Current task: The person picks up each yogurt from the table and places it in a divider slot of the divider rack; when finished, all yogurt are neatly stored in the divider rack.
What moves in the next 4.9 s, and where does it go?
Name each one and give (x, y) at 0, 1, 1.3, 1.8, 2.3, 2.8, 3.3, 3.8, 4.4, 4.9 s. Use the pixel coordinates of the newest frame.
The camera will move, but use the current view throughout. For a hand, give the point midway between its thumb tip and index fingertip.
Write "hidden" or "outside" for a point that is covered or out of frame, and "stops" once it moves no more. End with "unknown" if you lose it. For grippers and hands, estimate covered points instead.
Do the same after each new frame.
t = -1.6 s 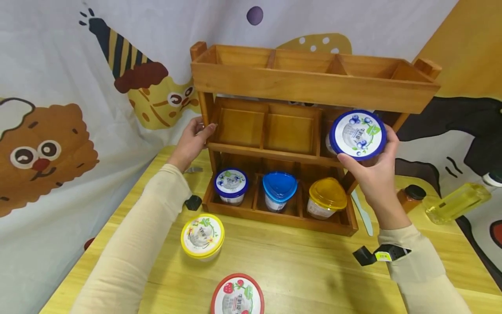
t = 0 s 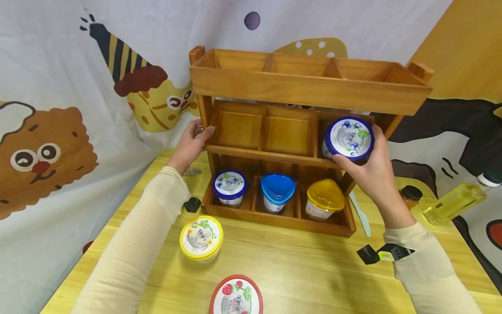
yogurt cup with red rimmed lid: (236, 300) (236, 300) (236, 300) (236, 300) (236, 300) (236, 300) (236, 300) (236, 300) (237, 300) (243, 289)
right hand: (356, 139) (375, 147) (367, 159) (305, 201) (264, 242) (244, 275) (242, 288) (243, 295) (241, 299) (247, 285)

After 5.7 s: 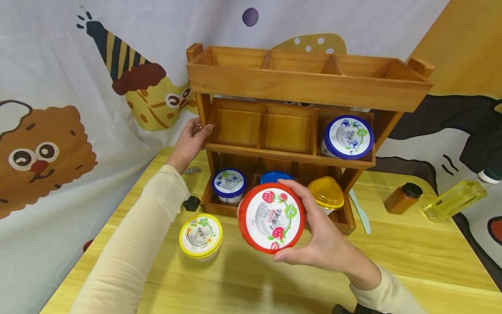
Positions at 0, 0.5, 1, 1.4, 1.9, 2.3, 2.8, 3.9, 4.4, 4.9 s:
yogurt cup with red rimmed lid: (271, 218) (285, 178) (298, 145) (301, 136) (296, 133) (287, 131) stops
right hand: (277, 219) (289, 179) (303, 145) (306, 137) (301, 133) (292, 130) (288, 130) (295, 127) (289, 136) (253, 171)

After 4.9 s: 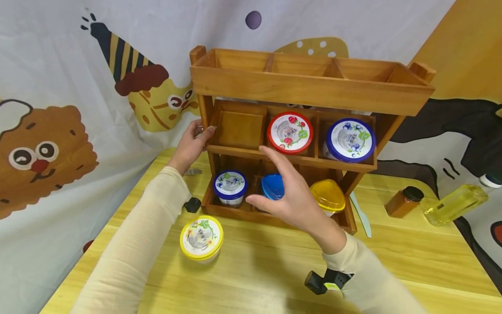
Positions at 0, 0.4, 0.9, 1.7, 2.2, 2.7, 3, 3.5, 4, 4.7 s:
yogurt cup with round yellow rimmed lid: (201, 237) (201, 237) (201, 237) (201, 237) (202, 237) (202, 238) (204, 238) (223, 229) (242, 214) (242, 188)
right hand: (255, 172) (232, 202) (220, 222) (212, 237) (209, 237) (207, 239) (211, 238) (229, 231) (249, 215) (249, 192)

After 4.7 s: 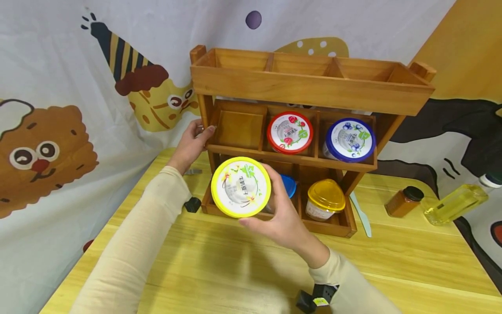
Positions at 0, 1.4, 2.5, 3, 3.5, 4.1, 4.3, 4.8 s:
yogurt cup with round yellow rimmed lid: (242, 188) (232, 124) (228, 123) (227, 123) (230, 125) (233, 126) stops
right hand: (249, 192) (238, 130) (234, 124) (233, 124) (236, 124) (239, 124) (242, 125) (255, 147)

